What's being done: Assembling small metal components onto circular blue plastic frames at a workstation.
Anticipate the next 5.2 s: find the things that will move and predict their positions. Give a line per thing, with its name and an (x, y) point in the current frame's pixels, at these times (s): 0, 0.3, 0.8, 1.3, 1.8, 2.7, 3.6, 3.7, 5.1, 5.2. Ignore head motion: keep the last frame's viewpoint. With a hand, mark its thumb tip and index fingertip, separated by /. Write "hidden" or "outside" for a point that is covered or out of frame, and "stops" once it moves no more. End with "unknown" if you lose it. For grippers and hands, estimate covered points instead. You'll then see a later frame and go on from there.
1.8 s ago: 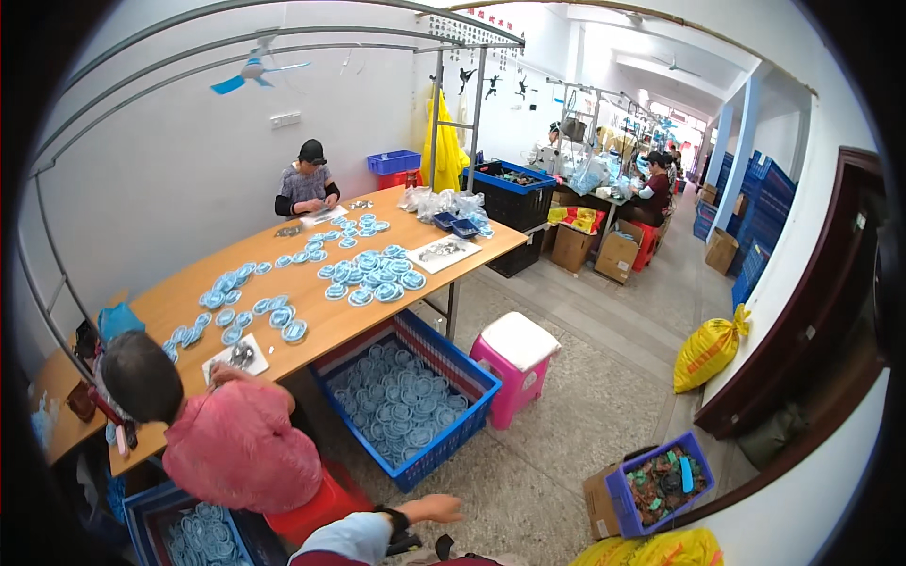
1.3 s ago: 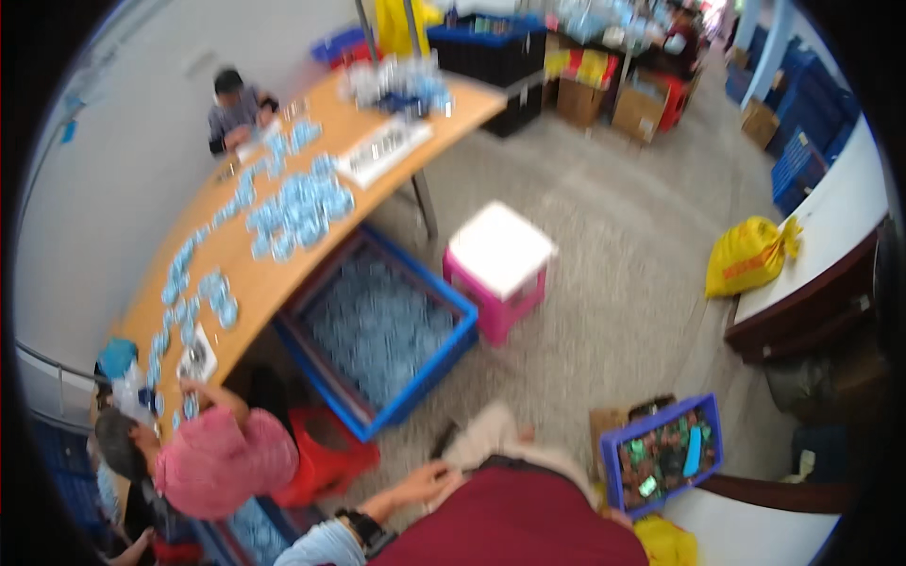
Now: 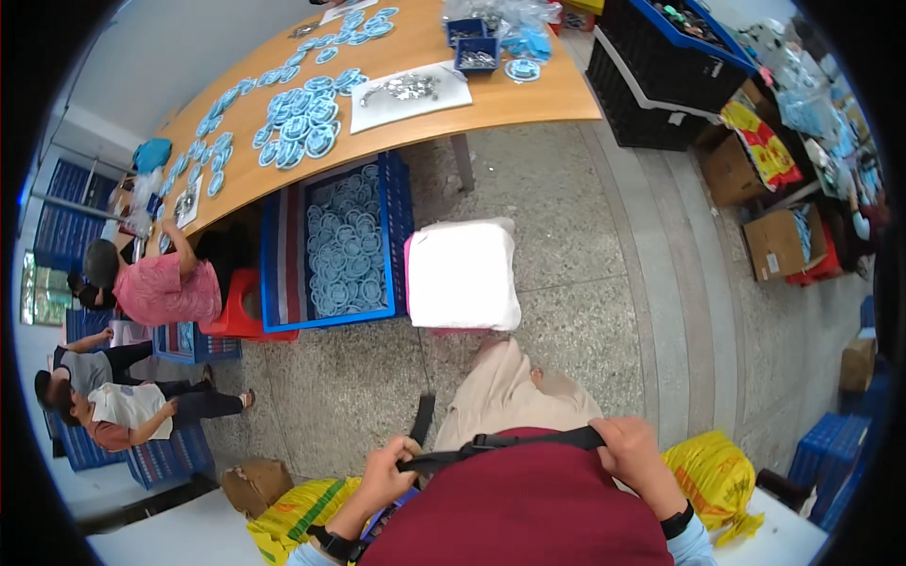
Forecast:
light blue circular plastic frame: hidden hidden hidden hidden hidden hidden hidden hidden (364, 112) (387, 114)
thin metal hand tool: hidden hidden hidden hidden hidden hidden hidden hidden (450, 70) (457, 87)
left hand: (424, 464)/(418, 454) (476, 435)/(466, 422) (493, 423)/(502, 425) (586, 408)/(583, 408) (605, 344)/(599, 342) (547, 188)/(548, 196) (395, 137)/(391, 148) (388, 139)/(384, 149) (363, 109)/(353, 105) (386, 109)/(379, 104)
right hand: (600, 443)/(594, 423) (662, 420)/(664, 407) (684, 383)/(673, 393) (751, 276)/(750, 286) (702, 201)/(707, 208) (627, 123)/(635, 130) (548, 96)/(553, 98) (536, 93)/(540, 95) (457, 77)/(455, 76) (458, 88)/(455, 87)

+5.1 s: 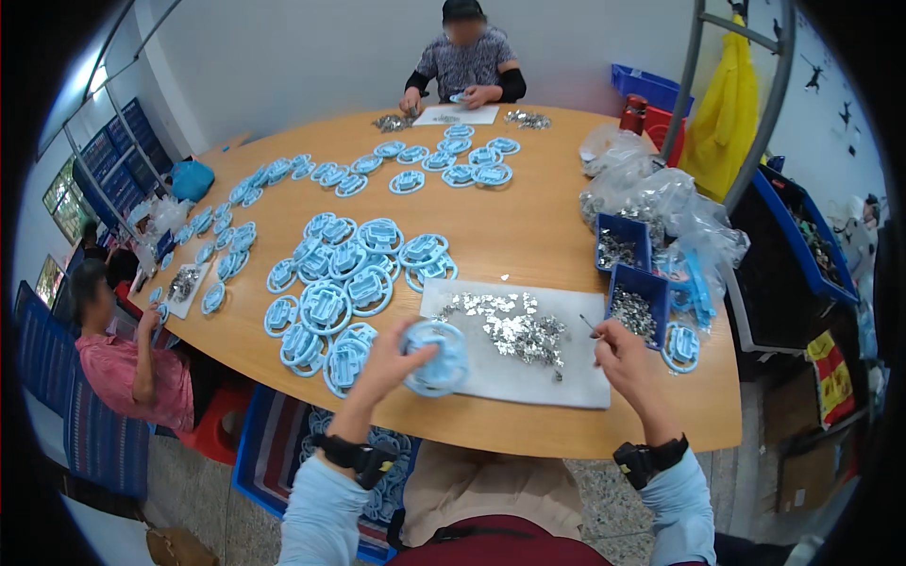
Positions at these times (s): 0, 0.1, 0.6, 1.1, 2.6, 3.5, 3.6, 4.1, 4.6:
light blue circular plastic frame: (433, 357) (468, 371) (478, 376) stops
thin metal hand tool: (590, 325) (586, 352) (564, 353) (598, 355) (593, 352) (632, 299) (628, 294) (633, 295) (645, 295)
left hand: (432, 346)/(418, 321) (470, 359)/(459, 333) (470, 394)/(456, 367) (442, 469)/(426, 455) (483, 400)/(453, 347) (466, 403)/(442, 359) (463, 404)/(438, 361) (449, 339)/(445, 312) (437, 347)/(438, 326)
right hand: (597, 346)/(594, 340) (587, 356)/(582, 348) (564, 358)/(570, 357) (594, 363)/(596, 361) (593, 365)/(598, 365) (627, 319)/(637, 303) (623, 319)/(635, 298) (627, 322)/(636, 308) (639, 315)/(644, 308)

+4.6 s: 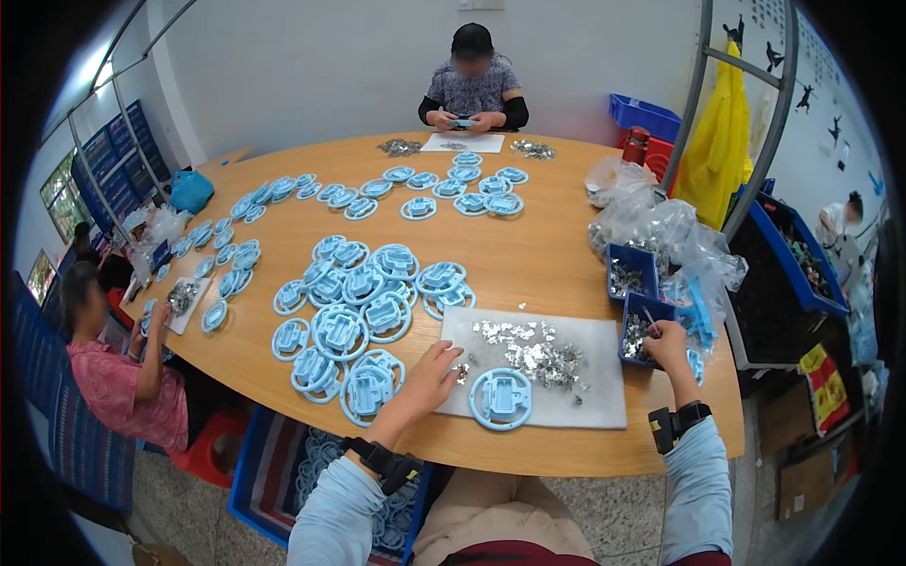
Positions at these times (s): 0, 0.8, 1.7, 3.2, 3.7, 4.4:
light blue circular plastic frame: (500, 398) (500, 398) (500, 398) (520, 419) stops
thin metal hand tool: (651, 320) (491, 320) hidden (522, 379) (521, 398) (525, 395)
left hand: (458, 373)/(458, 353) (460, 355)/(457, 343) (474, 353)/(471, 334) (523, 437)/(515, 381) (525, 439)/(509, 391) (523, 438)/(518, 398)
right hand: (646, 339)/(650, 332) (501, 341)/(502, 331) (502, 295)/(506, 294) (539, 361)/(543, 359) (531, 405)/(532, 401) (529, 402)/(531, 395)

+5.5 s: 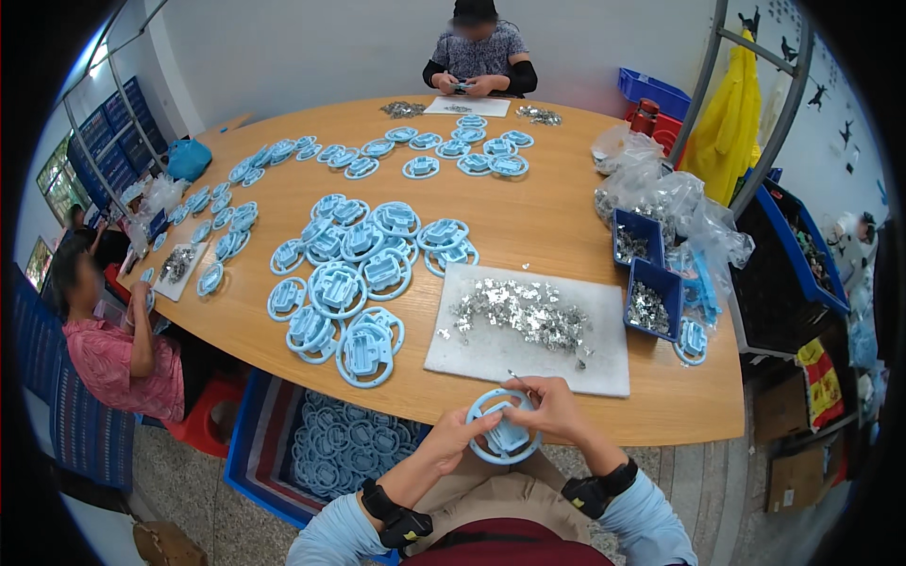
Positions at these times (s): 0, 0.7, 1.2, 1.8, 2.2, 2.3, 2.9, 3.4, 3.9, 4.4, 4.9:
light blue circular plastic frame: (504, 426) (507, 386) (508, 383) (505, 376) (513, 381) (510, 380) (511, 378) (513, 379) (509, 401) (513, 404) (510, 382)
thin metal hand tool: (517, 379) (533, 331) (505, 347) hidden hidden hidden hidden hidden (541, 371) (545, 375) (590, 325)
left hand: (495, 410)/(502, 411) (505, 413)/(504, 369) (516, 404)/(504, 356) (515, 395)/(501, 351) (518, 399)/(503, 357) (517, 399)/(503, 357) (512, 393)/(502, 356) (513, 396)/(503, 356) (519, 413)/(503, 374) (513, 388)/(515, 386) (510, 365)/(497, 343)
right hand: (510, 404)/(511, 383) (539, 338)/(539, 335) (513, 362)/(517, 357) (513, 379)/(510, 359) (534, 404)/(519, 375) (532, 402)/(517, 373) (523, 401)/(515, 372) (521, 400)/(514, 369) (535, 388)/(529, 376) (545, 393)/(540, 378) (591, 328)/(594, 327)

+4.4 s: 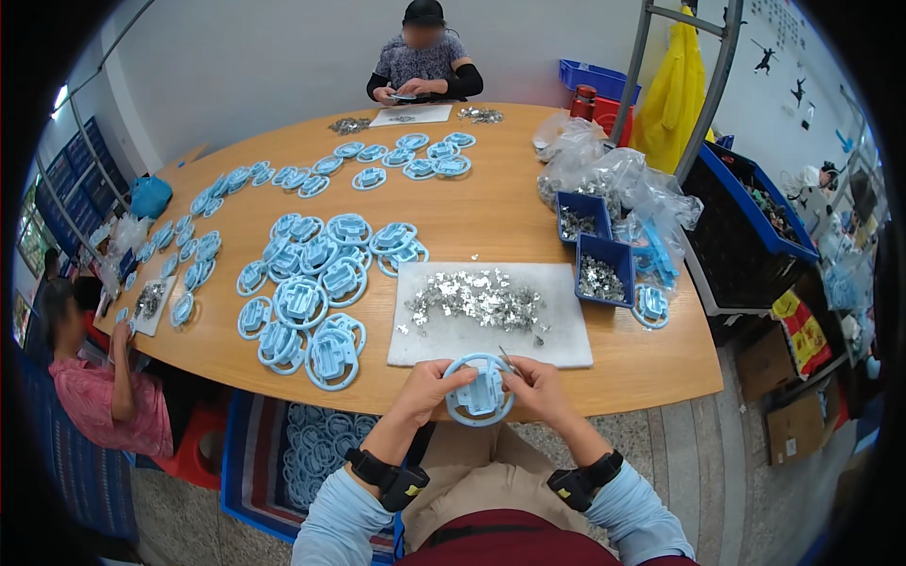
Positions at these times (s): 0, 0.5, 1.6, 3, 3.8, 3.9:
light blue circular plastic frame: (480, 389) (474, 369) (473, 367) (479, 366) (364, 450) (355, 451)
thin metal hand tool: (505, 357) (545, 305) (490, 350) (490, 330) (368, 405) (367, 397)
left hand: (474, 371)/(477, 370) (470, 351)/(454, 332) (480, 380)/(462, 339) (485, 386)/(468, 344) (348, 441)/(356, 437) (338, 444)/(345, 440)
right hand: (508, 373)/(502, 360) (547, 307)/(550, 306) (484, 357)/(483, 347) (490, 353)/(489, 330) (372, 424)/(367, 400) (367, 417)/(365, 395)

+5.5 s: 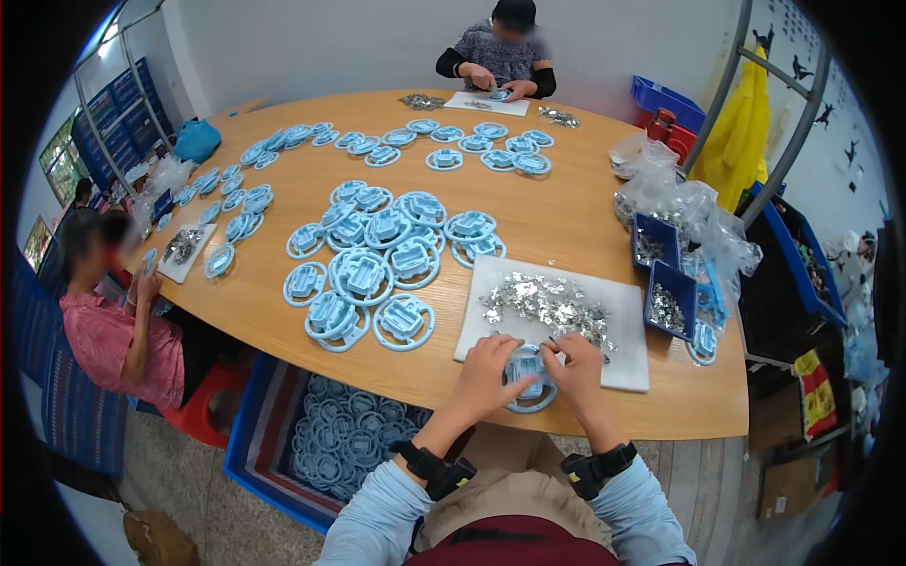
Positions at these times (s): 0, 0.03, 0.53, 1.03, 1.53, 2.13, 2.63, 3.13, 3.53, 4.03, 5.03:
thin metal hand tool: (552, 347) (548, 348) (531, 351) (530, 357) (525, 372) (521, 380) (519, 379) (525, 351) (551, 345) (549, 349) (545, 358)
left hand: (530, 377)/(519, 345) (528, 374)/(520, 346) (519, 360)/(520, 353) (518, 361)/(520, 355) (517, 381)/(523, 360) (519, 382)/(520, 352) (520, 382)/(520, 358) (528, 394)/(524, 358) (534, 397)/(523, 353) (529, 394)/(517, 356) (538, 413)/(524, 364)
right hand: (545, 351)/(548, 347) (543, 353)/(546, 348) (535, 357)/(537, 352) (532, 365)/(533, 355) (533, 369)/(531, 360) (532, 370)/(531, 363) (532, 369)/(536, 367) (531, 362)/(531, 357) (541, 367)/(544, 348) (542, 399)/(534, 365) (538, 381)/(542, 355)

